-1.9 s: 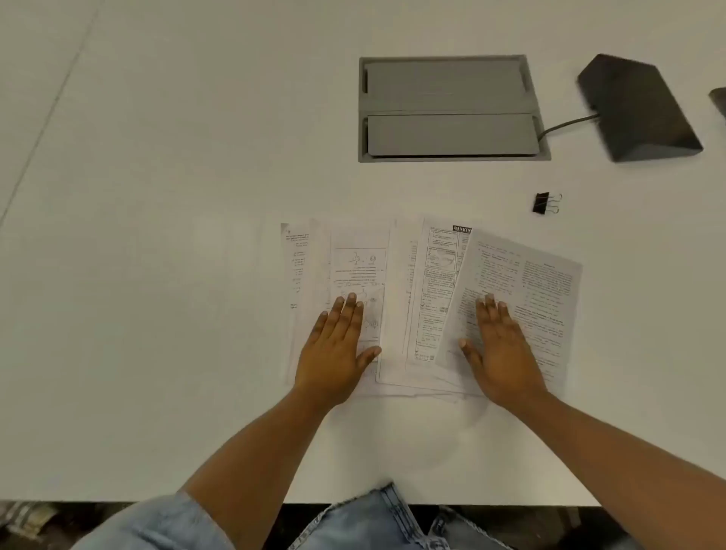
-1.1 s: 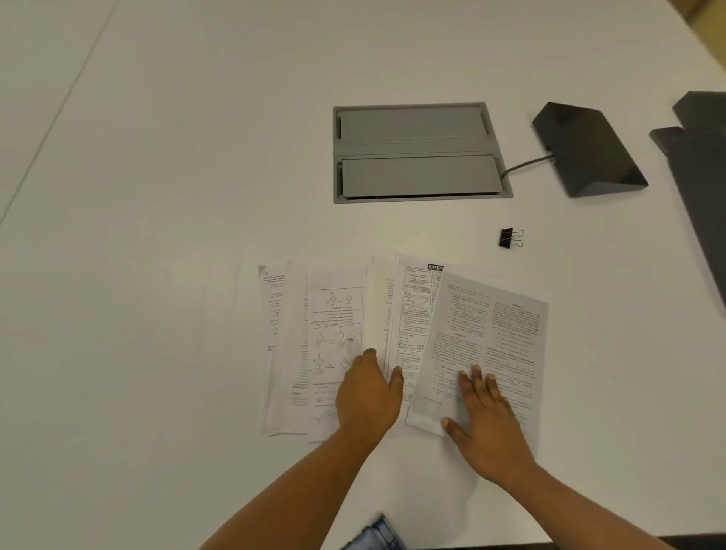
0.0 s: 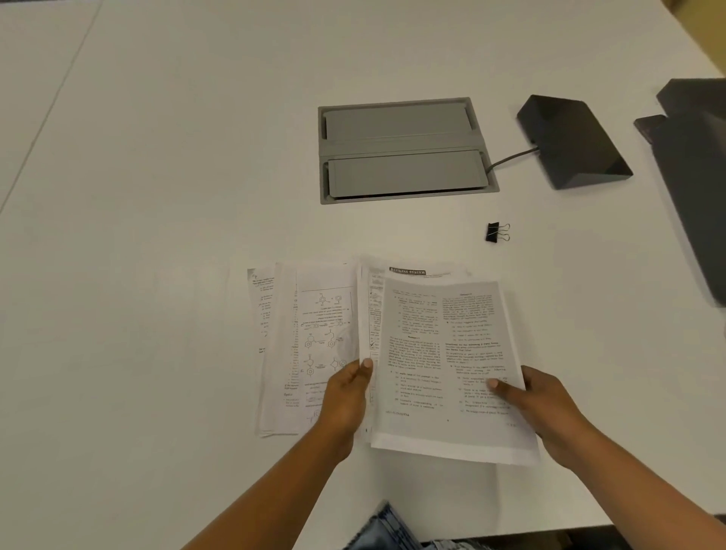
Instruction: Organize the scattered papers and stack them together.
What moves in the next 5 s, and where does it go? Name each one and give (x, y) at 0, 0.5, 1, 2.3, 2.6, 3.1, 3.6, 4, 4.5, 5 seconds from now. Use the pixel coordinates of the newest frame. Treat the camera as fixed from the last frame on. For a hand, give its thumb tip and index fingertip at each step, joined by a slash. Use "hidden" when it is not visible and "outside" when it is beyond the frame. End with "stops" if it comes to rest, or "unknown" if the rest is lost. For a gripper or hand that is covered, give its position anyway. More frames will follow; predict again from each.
sheets with grey two-column text page: (442, 365) (437, 381) (434, 376) (423, 379) (429, 376) (392, 372) (311, 363) (284, 368) (280, 361) (298, 347)
sheets with eye diagram page: hidden hidden hidden hidden hidden (456, 330) (421, 340) (423, 340) (464, 324) (473, 305)
left hand: (369, 360)/(385, 357) (360, 382)/(356, 371) (345, 377)/(345, 366) (369, 364)/(382, 362) (384, 408)/(389, 383) (344, 388)/(345, 373) (271, 395)/(272, 387) (249, 399)/(249, 389) (245, 388)/(244, 378) (263, 374)/(263, 364)
right hand: (486, 381)/(488, 373) (480, 407)/(482, 398) (477, 403)/(479, 392) (463, 409)/(456, 389) (461, 406)/(457, 388) (465, 374)/(460, 382) (421, 382)/(466, 369) (437, 379)/(451, 376) (485, 375)/(492, 363) (496, 366)/(495, 342)

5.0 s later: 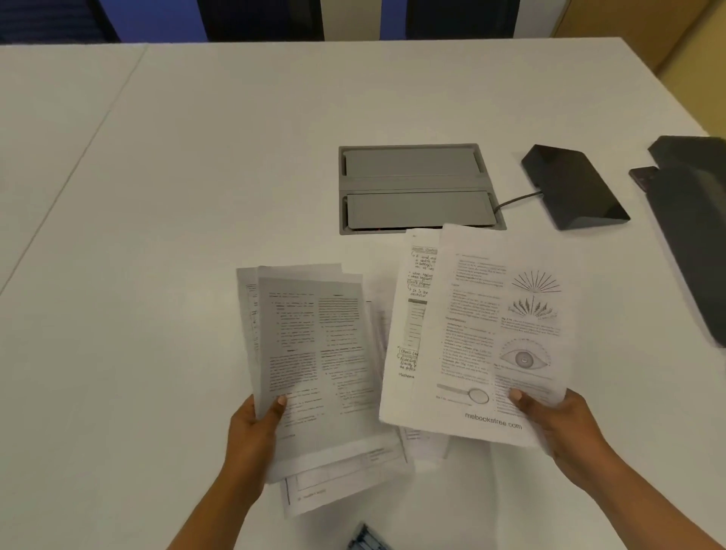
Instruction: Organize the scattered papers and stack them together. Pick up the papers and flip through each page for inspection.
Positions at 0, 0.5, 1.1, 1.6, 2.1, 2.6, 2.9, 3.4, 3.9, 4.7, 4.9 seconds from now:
sheets with grey two-column text page: (321, 369) (397, 480) hidden hidden hidden hidden hidden hidden hidden hidden hidden
sheets with eye diagram page: (488, 335) (408, 356) (410, 330) (429, 343) (443, 376) (496, 374) (496, 371) (492, 370) (492, 371) (502, 370) (507, 369)
sheets with chemistry diagram page: (342, 364) (342, 364) (342, 364) (342, 364) (342, 364) (342, 364) (359, 385) (349, 385) (351, 386) (350, 383) (335, 375)
left hand: (287, 394)/(286, 384) (327, 364)/(347, 361) (377, 335)/(361, 310) (397, 363)/(379, 331) (363, 378)/(344, 362) (356, 416)/(315, 399) (344, 418)/(309, 401) (340, 418)/(281, 393) (341, 416)/(285, 398) (313, 408)/(304, 401) (294, 411)/(301, 407)
right hand: (510, 394)/(508, 372) (445, 396)/(434, 377) (442, 342)/(446, 318) (443, 372)/(444, 341) (478, 393)/(474, 394) (521, 420)/(516, 409) (518, 416)/(512, 405) (514, 415)/(508, 403) (515, 415)/(510, 403) (523, 415)/(519, 402) (522, 405)/(522, 399)

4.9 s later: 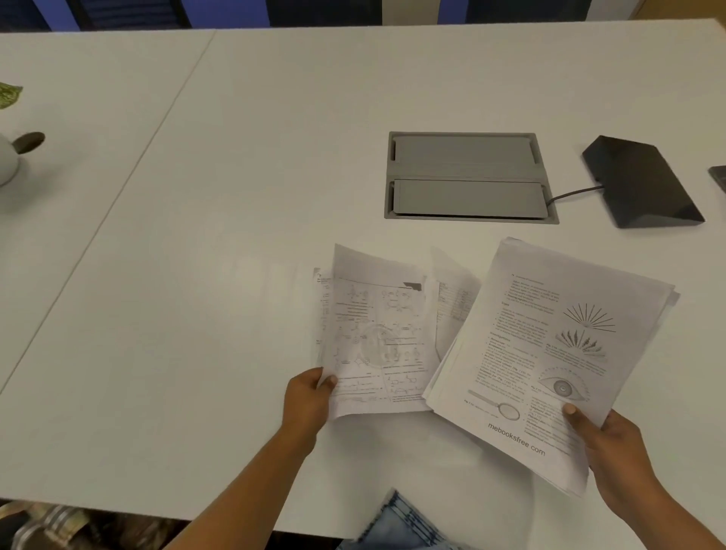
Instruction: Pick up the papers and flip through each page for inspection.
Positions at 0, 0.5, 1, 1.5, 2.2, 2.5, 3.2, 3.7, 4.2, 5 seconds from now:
sheets with eye diagram page: (549, 359) (530, 345) (551, 311) (545, 313) hidden hidden hidden hidden hidden hidden
sheets with chemistry diagram page: (380, 338) (376, 293) (482, 319) (464, 323) (467, 348) (479, 356) (488, 369) stops
sheets with exam text page: (320, 318) (320, 318) (320, 318) (320, 318) (320, 318) (320, 318) (331, 331) (336, 334) (336, 333) (344, 334)
sheets with long list table page: hidden hidden (363, 316) (363, 316) (363, 316) (351, 352) (371, 353) (384, 350) (379, 347) (386, 348)
left hand: (331, 378)/(338, 375) (304, 347)/(317, 340) (374, 344)/(388, 337) (409, 360)/(407, 345) (356, 373)/(321, 362) (347, 412)/(302, 397) (351, 379)/(339, 389) (343, 373)/(349, 382) (353, 385)/(342, 372) (367, 386)/(357, 372)
right hand: (561, 397)/(561, 393) (552, 372)/(553, 370) (509, 380)/(498, 366) (514, 370)/(497, 355) (533, 384)/(523, 370) (544, 391)/(530, 373) (556, 404)/(540, 383) (560, 406)/(544, 386) (552, 400)/(540, 383) (561, 405)/(546, 388)

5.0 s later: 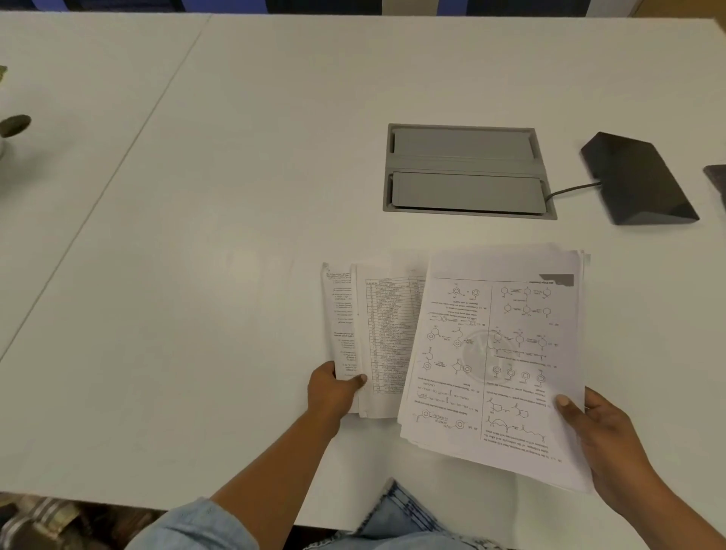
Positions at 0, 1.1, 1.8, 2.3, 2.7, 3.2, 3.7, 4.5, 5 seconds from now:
sheets with chemistry diagram page: (495, 363) (496, 367) (490, 362) (473, 350) (518, 337) hidden hidden hidden hidden
sheets with exam text page: (343, 327) (344, 331) (331, 332) (300, 300) (425, 336) (442, 355) (464, 307) (432, 309) (389, 341)
sheets with long list table page: (389, 340) (392, 349) (395, 320) (395, 320) hidden hidden hidden hidden hidden
left hand: (365, 379)/(355, 365) (348, 378)/(348, 360) (301, 362)/(304, 351) (237, 337)/(244, 328) (337, 342)/(357, 346) (378, 339)/(378, 327) (404, 330)/(401, 311) (383, 305)/(380, 291) (342, 356)/(347, 349)
right hand: (559, 399)/(544, 382) (562, 408)/(547, 388) (551, 399)/(540, 386) (533, 387)/(520, 374) (508, 370)/(495, 368) (513, 364)/(492, 361) (497, 355)/(491, 334) (482, 331)/(472, 319) (484, 346)/(475, 354)

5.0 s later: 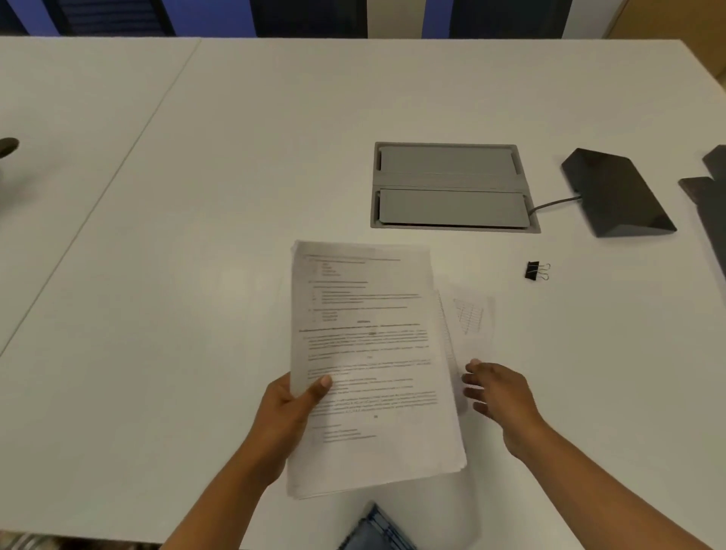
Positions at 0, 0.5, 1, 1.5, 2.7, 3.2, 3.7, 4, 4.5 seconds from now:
sheets with exam text page: (372, 363) (325, 374) (325, 388) (318, 385) (404, 335) (407, 338) (420, 366) (463, 323) (445, 360)
sheets with long list table page: hidden (425, 355) (434, 357) (432, 356) (501, 322) (506, 351) hidden hidden hidden
left hand: (328, 377)/(334, 370) (287, 393)/(293, 383) (289, 404)/(294, 394) (284, 401)/(287, 391) (356, 344)/(361, 333) (366, 350)/(368, 339) (387, 362)/(383, 340) (392, 353)/(397, 334) (394, 360)/(390, 343)
right hand: (471, 362)/(463, 370) (439, 405)/(486, 389) (437, 404)/(491, 399) (454, 394)/(483, 389) (479, 390)/(461, 383) (511, 357)/(479, 355) (475, 380)/(460, 359) (481, 366)/(479, 334) (481, 373)/(479, 365)

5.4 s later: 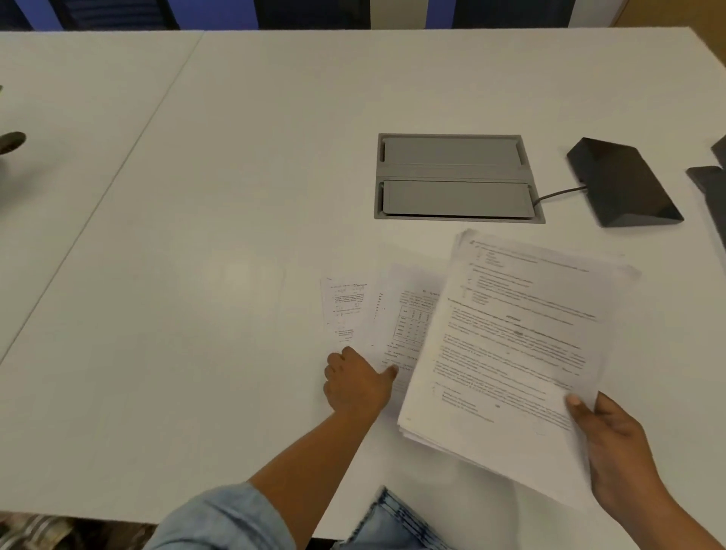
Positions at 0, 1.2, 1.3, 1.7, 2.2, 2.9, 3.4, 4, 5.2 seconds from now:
sheets with exam text page: (513, 357) (544, 365) (550, 372) (549, 348) (542, 334) hidden hidden hidden hidden
sheets with small grid table page: (403, 329) (398, 317) (388, 313) (441, 289) (468, 309) (447, 315) (439, 350) (493, 338) (526, 343)
sheets with two-column question page: (344, 312) (344, 312) (344, 312) (344, 312) (344, 312) (344, 312) (344, 312) (367, 334) (404, 299)
left hand: (396, 365)/(352, 356) (348, 355)/(357, 353) (335, 352)/(342, 348) (355, 334)/(375, 332) (405, 340)/(389, 300) (402, 324)/(392, 295) (387, 290)/(384, 290) (369, 359)/(329, 366) (344, 322)/(353, 322)
right hand: (571, 402)/(555, 380) (603, 398)/(592, 392) (605, 399)/(600, 393) (568, 376)/(558, 363) (512, 344)/(503, 326) (515, 331)/(501, 305) (491, 349)/(477, 332) (544, 360)/(539, 340) (546, 364)/(543, 346)

